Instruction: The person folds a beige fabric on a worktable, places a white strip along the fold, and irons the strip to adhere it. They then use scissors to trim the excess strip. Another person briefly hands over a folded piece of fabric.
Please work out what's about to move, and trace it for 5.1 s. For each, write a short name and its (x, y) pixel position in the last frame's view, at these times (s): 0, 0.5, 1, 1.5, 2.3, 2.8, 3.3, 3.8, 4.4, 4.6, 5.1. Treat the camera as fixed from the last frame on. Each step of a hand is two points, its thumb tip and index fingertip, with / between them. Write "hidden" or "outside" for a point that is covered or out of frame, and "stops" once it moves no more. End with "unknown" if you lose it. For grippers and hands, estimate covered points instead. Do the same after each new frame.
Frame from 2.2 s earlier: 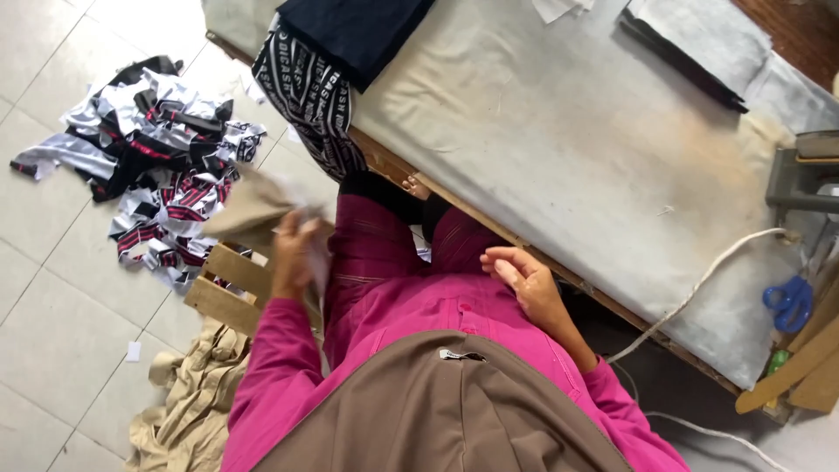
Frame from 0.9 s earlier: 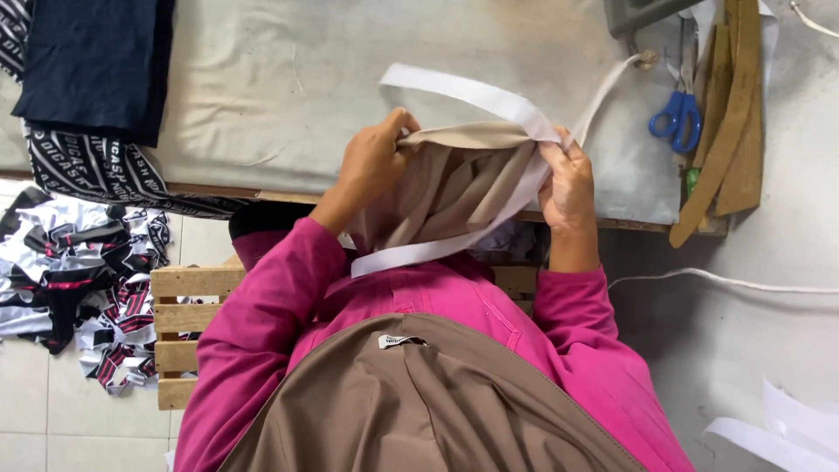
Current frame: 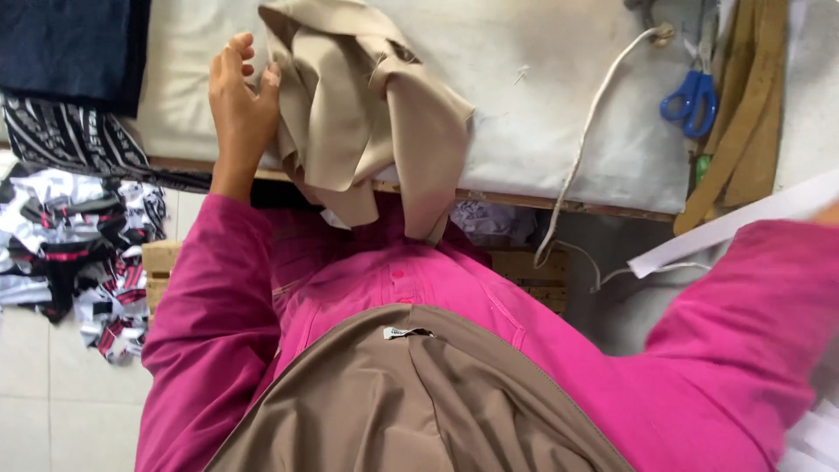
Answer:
beige fabric piece: (367, 111) (365, 119) (376, 109) (442, 126) (395, 144) (393, 135) (326, 177) (355, 112) (373, 113) (354, 127) (316, 138)
long white strip: (669, 81) (721, 75) (753, 114) stops
left hand: (270, 71)/(253, 41) (294, 144)/(275, 131) (280, 129)/(271, 127) (301, 118)/(290, 110) (157, 58)/(174, 57) (195, 93)/(191, 97) (97, 116)/(95, 122) (188, 94)/(145, 66) (205, 141)/(196, 144) (170, 179)/(161, 175) (271, 152)/(261, 120)

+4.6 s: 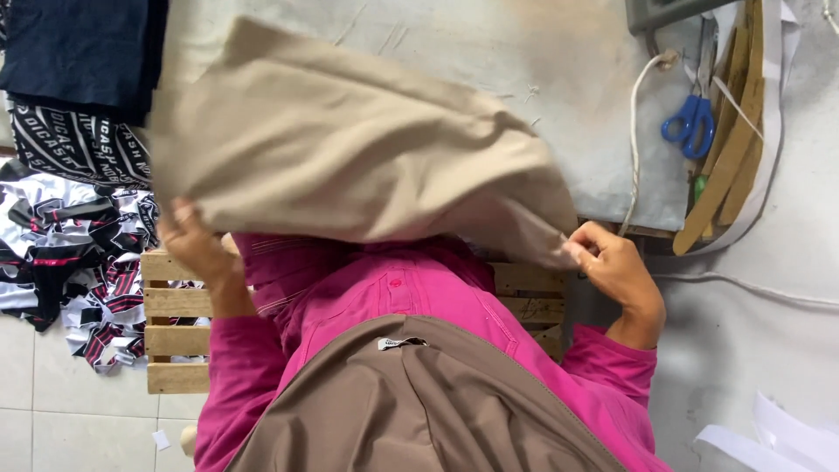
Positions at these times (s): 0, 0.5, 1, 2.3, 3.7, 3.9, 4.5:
beige fabric piece: (367, 151) (330, 161) (366, 184) (440, 165) (377, 159) (370, 161) (363, 155)
left hand: (182, 199)/(172, 194) (286, 175)/(277, 143) (341, 171)/(318, 131) (267, 107)/(226, 71) (177, 192)/(181, 181) (190, 205)/(192, 196) (222, 200)/(206, 179)
right hand: (566, 245)/(570, 247) (481, 158)/(493, 149) (595, 197)/(577, 183) (645, 247)/(659, 237) (533, 192)/(550, 164) (524, 182)/(542, 150) (513, 176)/(527, 141)

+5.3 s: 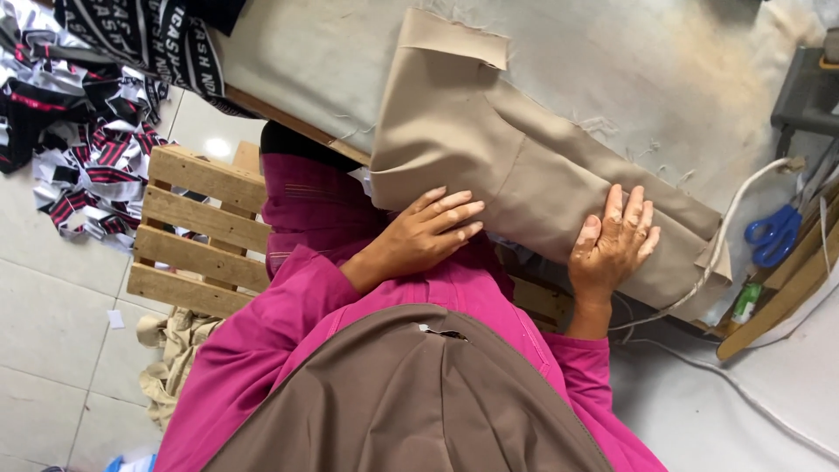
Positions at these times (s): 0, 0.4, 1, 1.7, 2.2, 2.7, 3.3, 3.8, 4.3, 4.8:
beige fabric piece: (531, 177) (533, 174) (538, 180) (546, 181) (545, 181) (480, 161) (544, 187) (570, 199) (591, 207) (526, 185)
left hand: (473, 238)/(482, 226) (470, 230)/(477, 225) (467, 217)/(470, 214) (473, 213)/(470, 214) (462, 208)/(459, 209) (168, 81)/(164, 99) (555, 204)/(577, 163) (566, 206)/(574, 155) (566, 197)/(566, 138) (562, 289)/(572, 277)
right hand: (592, 219)/(617, 187) (593, 218)/(618, 195) (596, 217)/(617, 209) (603, 218)/(624, 199) (603, 219)/(626, 199) (670, 251)/(710, 243) (737, 276)/(759, 265) (748, 267)/(762, 264) (775, 298)/(764, 289) (581, 311)/(580, 308)

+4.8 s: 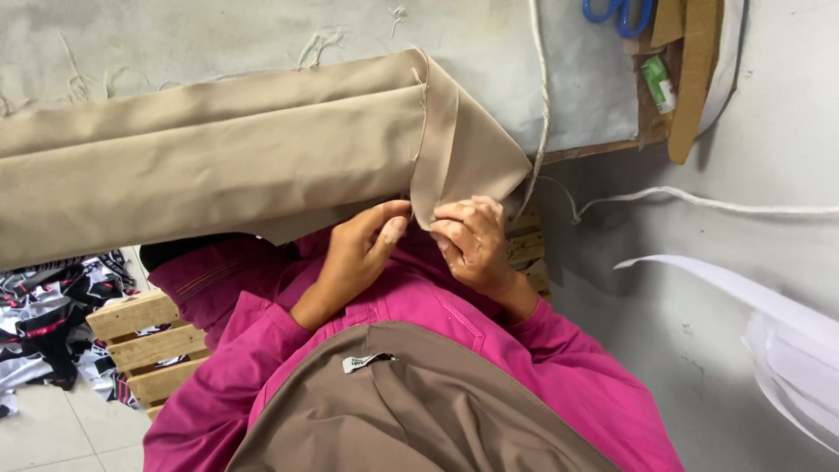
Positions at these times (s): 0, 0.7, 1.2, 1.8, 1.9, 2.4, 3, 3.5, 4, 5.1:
beige fabric piece: (262, 157) (191, 176) (280, 149) (298, 155) (284, 154) (277, 160) (303, 150) (276, 156) (277, 162) (252, 166)
left hand: (402, 222)/(409, 202) (390, 248)/(405, 226) (183, 227)/(161, 202) (9, 152)/outside outside outside outside outside outside (310, 150)/(292, 103)
right hand: (430, 233)/(430, 229) (391, 266)/(398, 241) (544, 166)/(558, 139) (632, 80)/(637, 73) (626, 83)/(632, 79) (616, 89)/(619, 77) (642, 69)/(636, 55) (615, 85)/(621, 68) (603, 81)/(608, 73) (392, 139)/(393, 98)

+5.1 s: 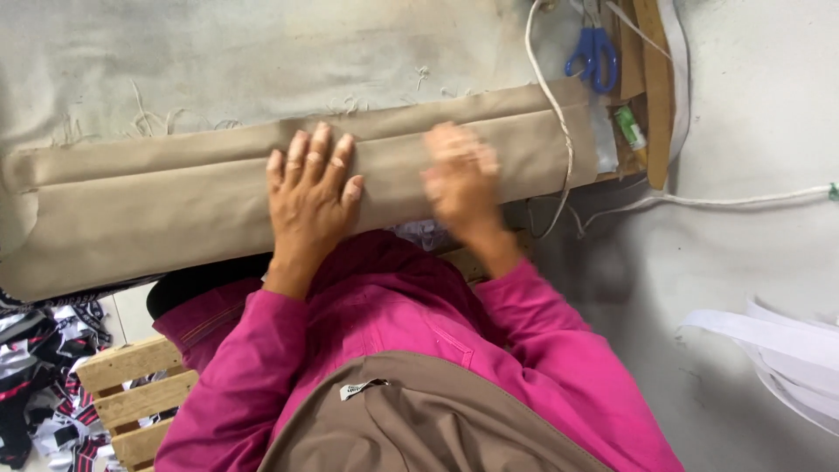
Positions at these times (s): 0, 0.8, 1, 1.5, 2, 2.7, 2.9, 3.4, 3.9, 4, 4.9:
beige fabric piece: (308, 190) (325, 182) (314, 182) (309, 177) (304, 181) (291, 183) (294, 183) (297, 190) (303, 187) stops
left hand: (361, 175)/(349, 137) (324, 170)/(289, 126) (321, 170)/(284, 125) (290, 147)/(233, 101) (436, 177)/(420, 117) (437, 179)/(414, 115) (428, 172)/(404, 108) (417, 158)/(404, 110) (418, 159)/(420, 121) stops
right hand: (424, 169)/(428, 134) (595, 138)/(591, 115) (594, 137)/(589, 117) (586, 141)/(587, 128) (442, 159)/(424, 141) (458, 140)/(469, 146) (416, 201)/(408, 151) (447, 186)/(449, 174) (528, 164)/(510, 141) (515, 163)/(499, 138) (478, 158)/(457, 148)

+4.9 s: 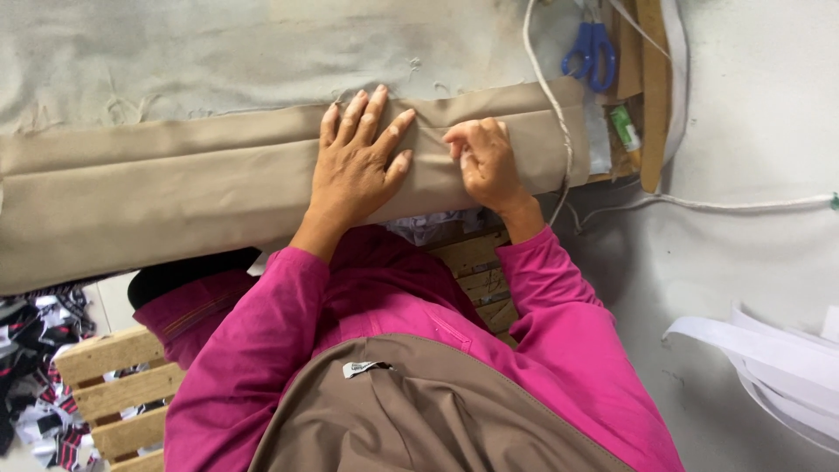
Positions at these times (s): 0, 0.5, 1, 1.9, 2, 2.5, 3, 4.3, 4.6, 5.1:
beige fabric piece: (291, 181) (296, 180) (292, 182) (275, 174) (269, 184) (245, 207) outside stops
white iron cord: (561, 118) (561, 118) (561, 118) (561, 118) (561, 118) (561, 118) (518, 110) stops
left hand: (406, 153)/(410, 112) (410, 155)/(411, 113) (410, 155)/(411, 113) (399, 157)/(397, 112) (401, 154)/(398, 112) (401, 161)/(390, 122) (315, 310)/(331, 293) (256, 268)/(263, 256) stops
right hand: (469, 154)/(448, 142) (463, 153)/(441, 143) (467, 157)/(448, 150) (459, 154)/(449, 163) (468, 160)/(452, 161) (475, 152)/(453, 150) (544, 129)/(537, 123) (545, 123)/(536, 113) stops

